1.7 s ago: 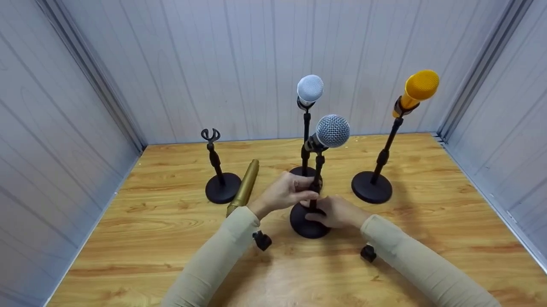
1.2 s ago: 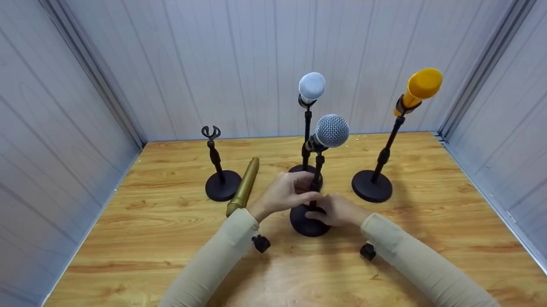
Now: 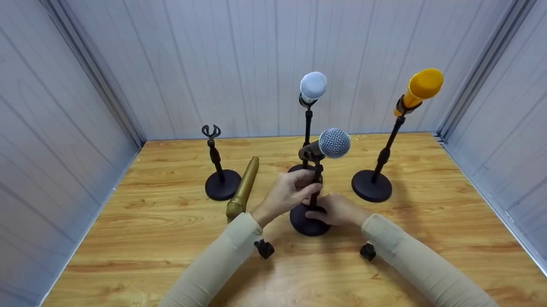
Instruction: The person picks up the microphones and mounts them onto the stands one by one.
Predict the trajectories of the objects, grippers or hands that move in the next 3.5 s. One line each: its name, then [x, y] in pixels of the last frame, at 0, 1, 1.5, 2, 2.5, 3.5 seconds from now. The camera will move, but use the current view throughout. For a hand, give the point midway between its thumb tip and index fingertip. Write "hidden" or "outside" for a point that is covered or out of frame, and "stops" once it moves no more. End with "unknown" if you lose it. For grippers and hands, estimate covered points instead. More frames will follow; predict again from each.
silver mesh-head microphone: [329, 145] [323, 154] stops

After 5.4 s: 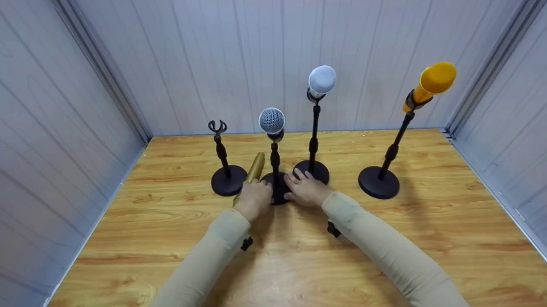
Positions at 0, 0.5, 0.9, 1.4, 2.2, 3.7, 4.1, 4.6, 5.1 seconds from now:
gold microphone: [253, 173] [253, 173] [253, 173] [253, 173] [253, 173] [255, 210] [260, 219] [309, 222] [331, 206]
black round-base microphone stand: [223, 158] [223, 158] [223, 158] [223, 158] [223, 158] [221, 163] [221, 171] [224, 183] [231, 184]
left hand: [269, 191] [268, 182] [268, 182] [262, 180] [215, 155] [226, 171] [227, 178] [224, 174] [234, 180]
right hand: [282, 184] [281, 176] [279, 175] [279, 182] [252, 186] [242, 204] [240, 204] [256, 189] [275, 176]

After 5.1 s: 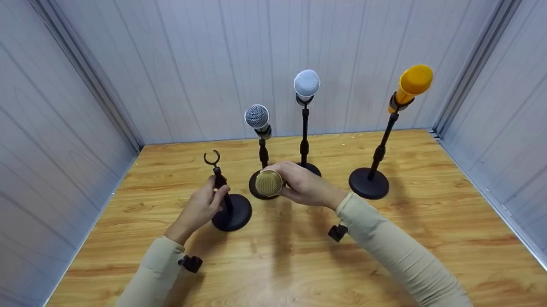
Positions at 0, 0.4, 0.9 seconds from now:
gold microphone: [270, 182] [285, 173] [309, 162]
black round-base microphone stand: [222, 188] [245, 193] [282, 197]
left hand: [225, 185] [246, 189] [283, 197]
right hand: [265, 179] [276, 173] [300, 155]

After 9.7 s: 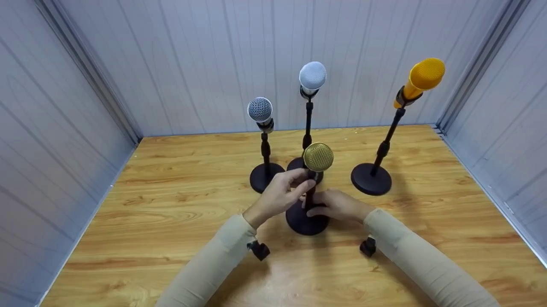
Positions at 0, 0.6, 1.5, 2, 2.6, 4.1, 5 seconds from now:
gold microphone: [317, 158] [319, 158] [324, 144] [320, 134] stops
left hand: [313, 179] [313, 181] [312, 174] [314, 164] [315, 163] [315, 165] [316, 169]
right hand: [303, 211] [303, 211] [302, 211] [302, 191] [307, 186] [303, 183] [303, 189]

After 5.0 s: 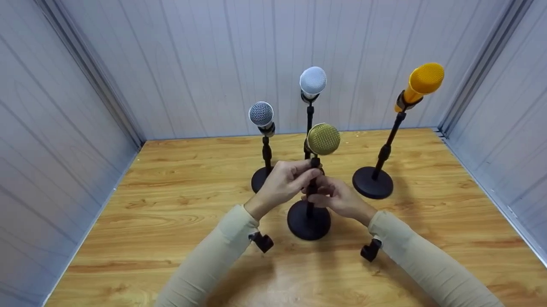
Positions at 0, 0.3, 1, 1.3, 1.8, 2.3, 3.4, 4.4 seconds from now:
gold microphone: [322, 140] [322, 139] [323, 141] [325, 140] [324, 139] [324, 139] [352, 129] [354, 105]
black round-base microphone stand: [312, 190] [312, 190] [311, 191] [312, 191] [311, 191] [311, 191] [336, 183] [340, 160]
left hand: [317, 173] [315, 173] [317, 173] [316, 173] [311, 174] [302, 200] [328, 208] [332, 184]
right hand: [304, 193] [305, 193] [306, 193] [305, 193] [307, 195] [313, 211] [333, 209] [338, 184]

